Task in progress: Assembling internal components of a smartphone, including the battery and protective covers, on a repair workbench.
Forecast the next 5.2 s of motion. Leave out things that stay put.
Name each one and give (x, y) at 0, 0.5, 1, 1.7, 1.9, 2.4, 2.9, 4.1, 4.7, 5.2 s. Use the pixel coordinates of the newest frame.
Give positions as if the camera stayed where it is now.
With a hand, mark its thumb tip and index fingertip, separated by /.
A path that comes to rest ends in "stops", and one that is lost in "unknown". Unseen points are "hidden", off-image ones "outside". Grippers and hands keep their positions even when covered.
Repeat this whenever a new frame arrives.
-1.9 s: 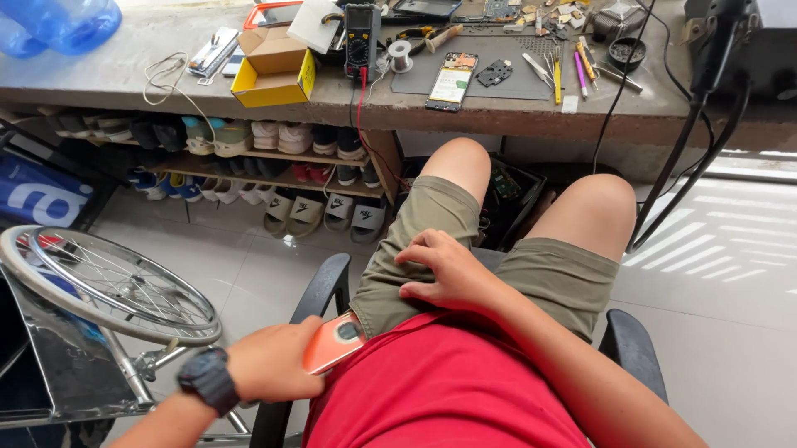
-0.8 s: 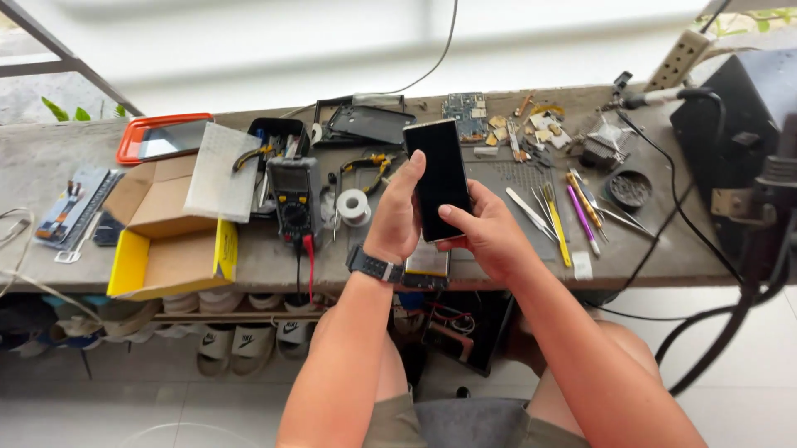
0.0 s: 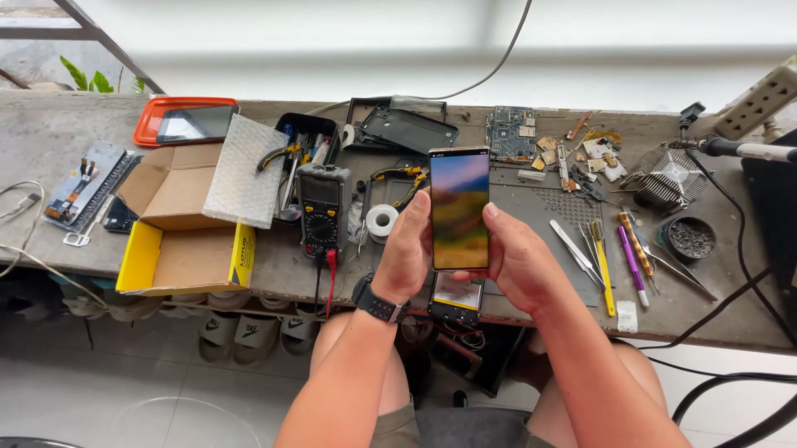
orange-backed smartphone: (460, 209) (453, 211) (443, 201) stops
left hand: (425, 193)/(458, 173) (436, 195)/(445, 176) (425, 191)/(427, 166) (455, 153)/(433, 139) (448, 151)/(432, 138) (457, 175)/(423, 134) (405, 188)/(436, 171) stops
right hand: (486, 205)/(454, 213) (481, 213)/(453, 214) (449, 258)/(454, 196) (454, 250)/(449, 204) (456, 247)/(449, 203) (458, 242)/(451, 205) (474, 218)/(454, 204) stops

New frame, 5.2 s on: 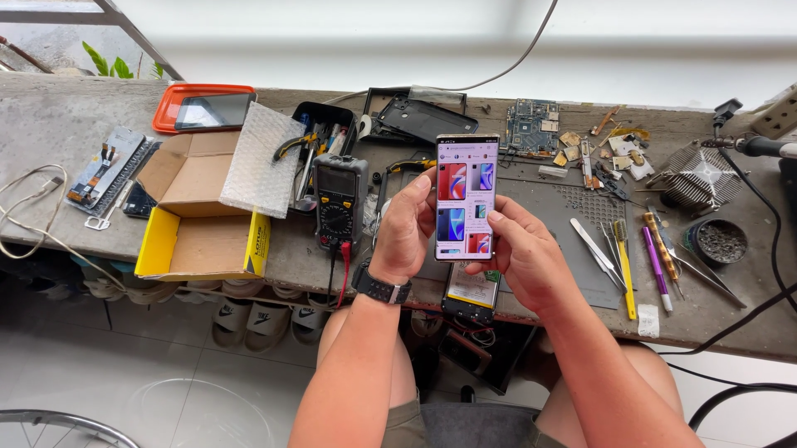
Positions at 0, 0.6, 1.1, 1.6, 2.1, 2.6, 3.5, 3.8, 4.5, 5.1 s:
left hand: (425, 183)/(453, 165) (427, 182)/(453, 165) (429, 182)/(453, 165) (421, 182)/(433, 147) stops
right hand: (493, 213)/(471, 200) (493, 214)/(470, 199) (492, 215)/(471, 199) (462, 249)/(470, 188) (458, 251)/(471, 189) (455, 251)/(468, 189) (452, 254)/(465, 188) (460, 254)/(472, 188) (461, 253)/(472, 187) (461, 252)/(472, 180)

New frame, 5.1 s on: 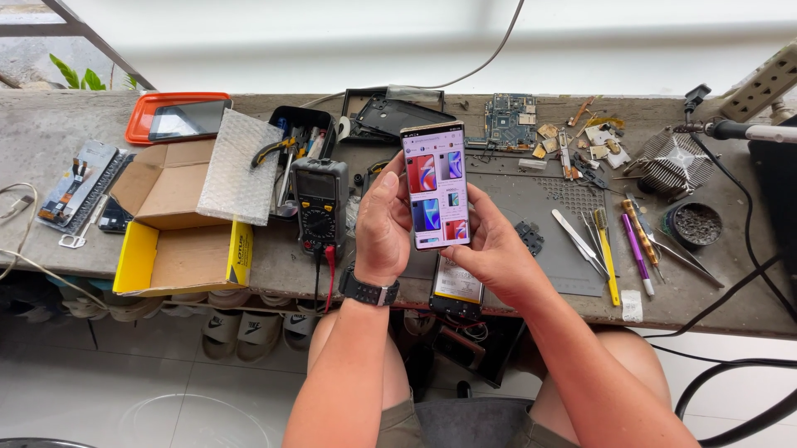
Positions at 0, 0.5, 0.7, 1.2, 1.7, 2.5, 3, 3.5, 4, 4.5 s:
orange-backed smartphone: (437, 185) (441, 186) (440, 187) (439, 186) (442, 186) (422, 186) (353, 204) (216, 287) (174, 227) (183, 227)
left hand: (392, 181)/(407, 151) (396, 181)/(411, 152) (395, 181)/(412, 152) (395, 181)/(410, 152) (400, 181)/(414, 152) (446, 194)/(411, 151) (375, 198)/(358, 152) (232, 270)/(230, 267) (205, 227)/(158, 227) (215, 223)/(167, 224)
right hand: (444, 250)/(451, 178) (446, 249)/(457, 180) (445, 248)/(455, 179) (446, 250)/(454, 180) (447, 246)/(458, 177) (445, 249)/(437, 187) (478, 242)/(439, 209) (464, 234)/(440, 218) (464, 228)/(444, 212) (468, 224)/(449, 209)

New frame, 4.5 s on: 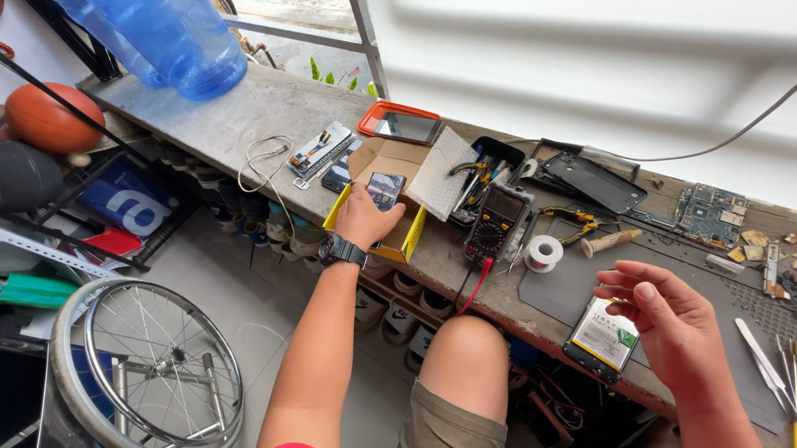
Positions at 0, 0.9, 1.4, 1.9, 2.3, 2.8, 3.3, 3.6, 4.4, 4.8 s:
black motherboard cover plate: (714, 323) (714, 323) (714, 323) (714, 323) (714, 323) (714, 323) (716, 325) (722, 329) (691, 267) (693, 280)
left hand: (403, 207)/(368, 195) (400, 204)/(366, 188) (405, 208)/(364, 175) (552, 220)/(547, 198) (633, 276)/(637, 263) (620, 288)/(623, 279) (654, 309)/(658, 300) (662, 316)/(667, 304) (636, 285)/(631, 274) (633, 280)/(635, 272)
right hand: (640, 288)/(620, 269) (637, 287)/(618, 268) (637, 286)/(620, 268) (653, 283)/(633, 267) (730, 300)/(724, 287) (667, 352)/(707, 316) (661, 356)/(717, 340) (664, 358)/(718, 343) (669, 283)/(667, 269) (680, 293)/(674, 275)

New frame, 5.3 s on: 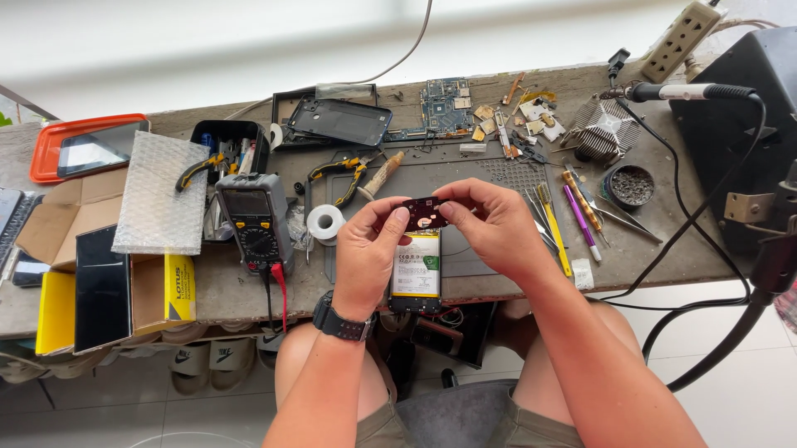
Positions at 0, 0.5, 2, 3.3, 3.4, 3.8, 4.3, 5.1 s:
opened phone with exposed battery: (416, 264) (416, 264) (416, 264) (416, 264) (416, 264) (416, 264) (416, 264) (419, 244)
black motherboard cover plate: (423, 213) (425, 212) (428, 219) (419, 224) (422, 216) (432, 201) (455, 177) (472, 163)
left hand: (405, 209)/(409, 200) (404, 209)/(404, 205) (413, 216)/(410, 216) (418, 219)/(404, 217) (410, 211)/(407, 207) (415, 223)/(413, 193) (388, 211)/(384, 196) (441, 259)/(385, 202)
right hand: (445, 204)/(436, 195) (445, 203)/(444, 197) (446, 202)/(443, 200) (436, 211)/(432, 206) (442, 205)/(439, 200) (459, 193)/(454, 187) (484, 174)/(482, 167) (500, 167)/(500, 160)

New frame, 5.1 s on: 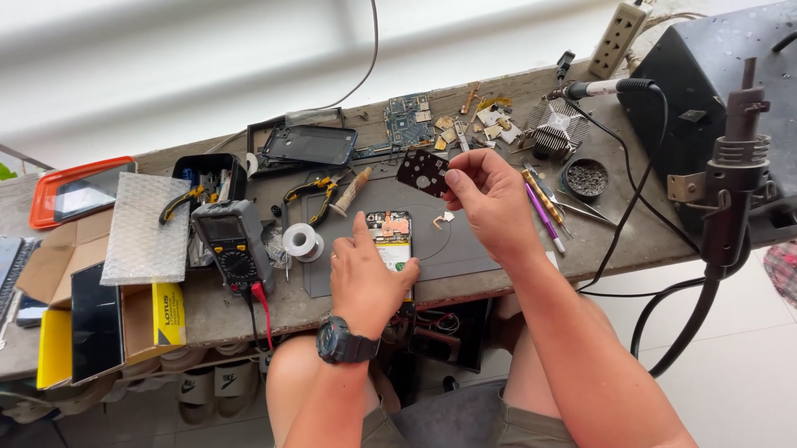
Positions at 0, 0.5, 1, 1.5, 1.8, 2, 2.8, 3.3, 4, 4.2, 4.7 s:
black motherboard cover plate: (425, 172) (415, 183) (397, 190) (420, 178) (421, 181) (412, 192) (363, 217) (383, 235) (388, 235) stops
small flex cable part: (443, 219) (443, 219) (443, 219) (443, 219) (443, 219) (441, 218) (427, 214) (418, 212) (390, 236) (396, 238) (404, 238)
left hand: (412, 265)/(355, 216) (403, 258)/(367, 232) (375, 251)/(379, 230) (393, 261)/(396, 227) (395, 257)/(394, 227) (391, 232)/(381, 204) (347, 222)/(350, 210) (363, 227)/(374, 215) stops
right hand: (452, 173)/(452, 166) (439, 184)/(438, 166) (421, 198)/(418, 180) (435, 192)/(439, 178) (439, 193)/(443, 182) (430, 202)/(435, 192) (440, 220)/(446, 216) (428, 205)/(425, 203) (402, 235)/(400, 225) (406, 236)/(404, 227) (407, 230)/(408, 219)

